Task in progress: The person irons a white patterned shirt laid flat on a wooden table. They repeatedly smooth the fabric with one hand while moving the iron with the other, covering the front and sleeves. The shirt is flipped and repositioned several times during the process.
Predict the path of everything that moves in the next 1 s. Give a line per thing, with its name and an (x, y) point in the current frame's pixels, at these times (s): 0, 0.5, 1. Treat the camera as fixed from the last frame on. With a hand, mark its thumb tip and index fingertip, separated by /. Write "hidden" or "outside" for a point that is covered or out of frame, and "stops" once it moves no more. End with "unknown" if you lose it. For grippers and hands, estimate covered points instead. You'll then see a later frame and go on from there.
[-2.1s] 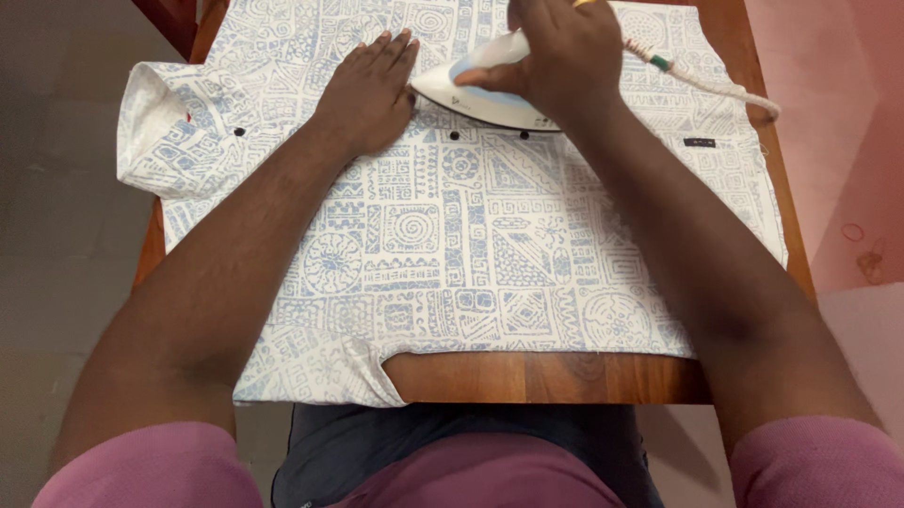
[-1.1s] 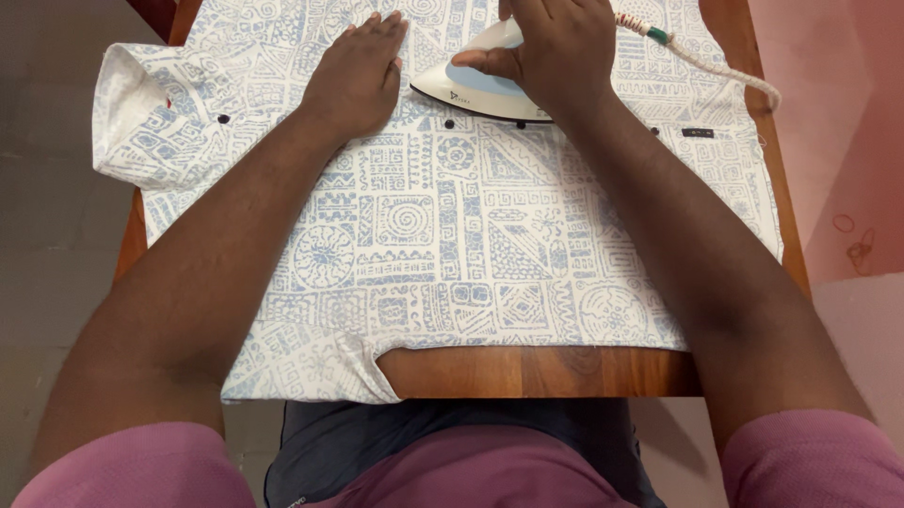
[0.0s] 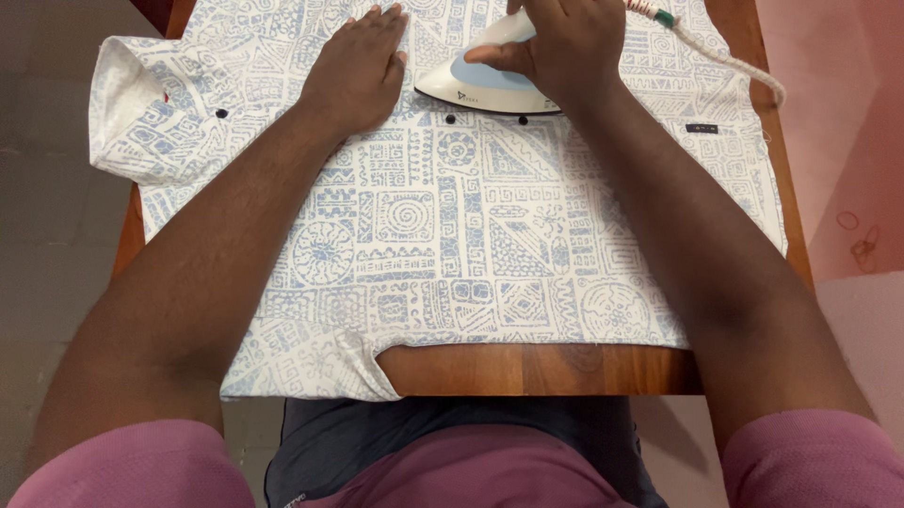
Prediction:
right hand: (481, 67)/(519, 13) (478, 72)/(512, 15) (476, 78)/outside

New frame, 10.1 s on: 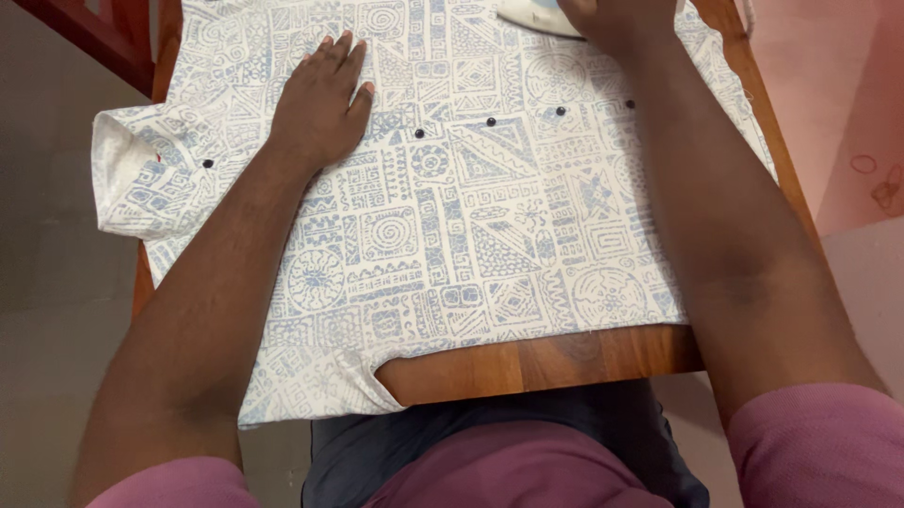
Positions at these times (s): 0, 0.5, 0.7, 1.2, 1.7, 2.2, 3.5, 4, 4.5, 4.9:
white and blue iron: hidden outside outside outside outside outside outside (429, 59) (425, 47) (447, 22)
left hand: (367, 87)/(358, 42) (370, 84)/(359, 39) (370, 85)/(358, 39) (303, 64)/(278, 18) (321, 88)/(253, 3) (227, 6)/outside (323, 62)/(320, 39) (311, 72)/(303, 67) (333, 77)/(327, 41) (345, 80)/(329, 36)

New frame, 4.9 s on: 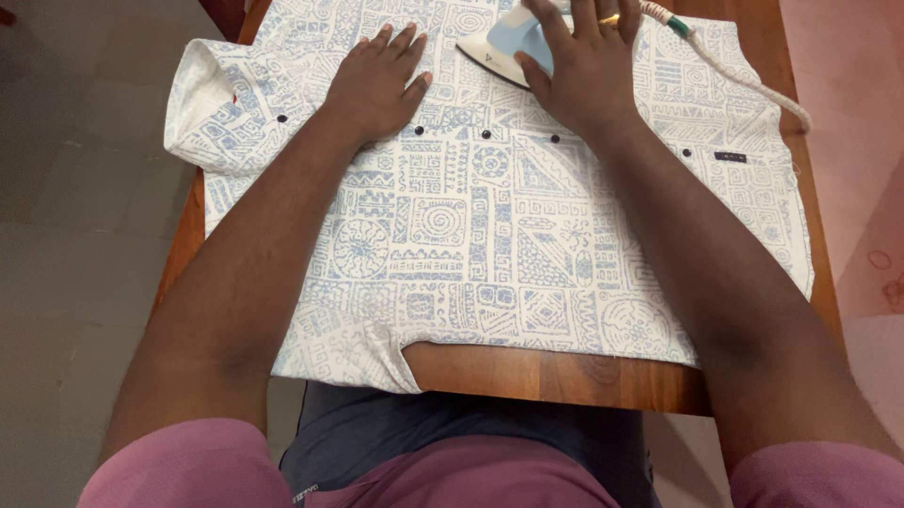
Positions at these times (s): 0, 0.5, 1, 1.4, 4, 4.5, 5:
white and blue iron: (541, 45) (618, 37) (691, 47) (770, 69) (500, 33) (599, 49) (680, 63)
left hand: (426, 77)/(420, 34) (427, 75)/(419, 30) (426, 75)/(418, 29) (425, 78)/(416, 31) (357, 35)/(319, 12) (360, 34)/outside (356, 36)/(318, 21)
right hand: (540, 59)/(540, 9) (599, 41)/outside (662, 46)/outside (741, 73)/(790, 29) (489, 41)/outside (584, 55)/(598, 5) (670, 68)/(696, 25)

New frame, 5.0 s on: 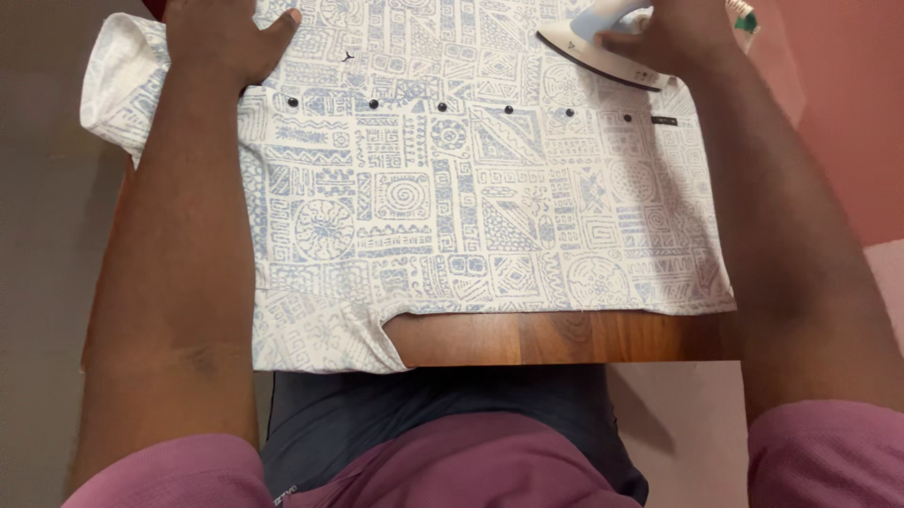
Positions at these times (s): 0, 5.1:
white and blue iron: (616, 40) (504, 21)
left hand: (295, 20)/(252, 5) (339, 40)/outside
right hand: (608, 45)/(628, 3) (500, 45)/outside

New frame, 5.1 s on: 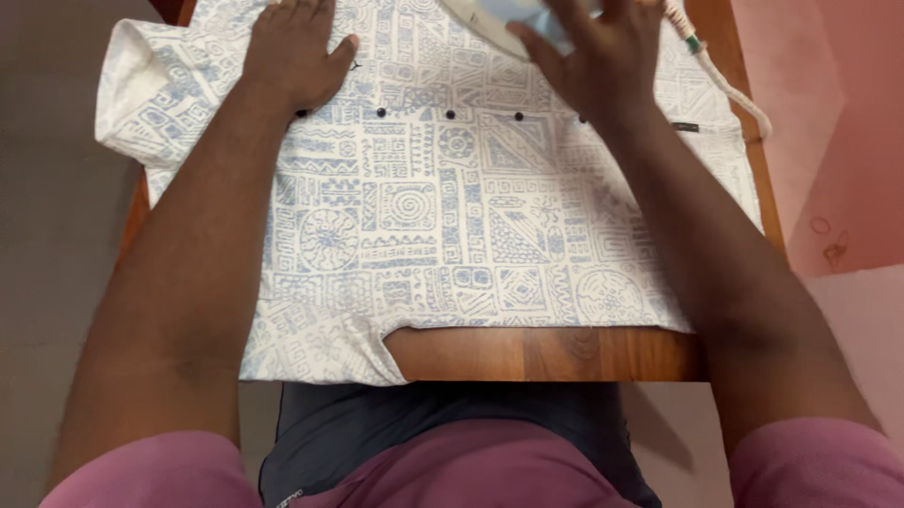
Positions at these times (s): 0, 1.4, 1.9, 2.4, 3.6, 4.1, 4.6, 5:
white and blue iron: (530, 20) (493, 41) (488, 46) (507, 46) (547, 32) (550, 31) (555, 51) (563, 63)
left hand: (356, 36)/outside (355, 30)/outside (386, 57)/(382, 5) (387, 63)/(381, 12) (388, 67)/(382, 18) stops
right hand: (524, 45)/outside (492, 57)/(482, 11) (503, 65)/outside (518, 60)/(528, 3) (551, 45)/outside (563, 32)/outside (557, 36)/(570, 9) (569, 47)/(575, 22)

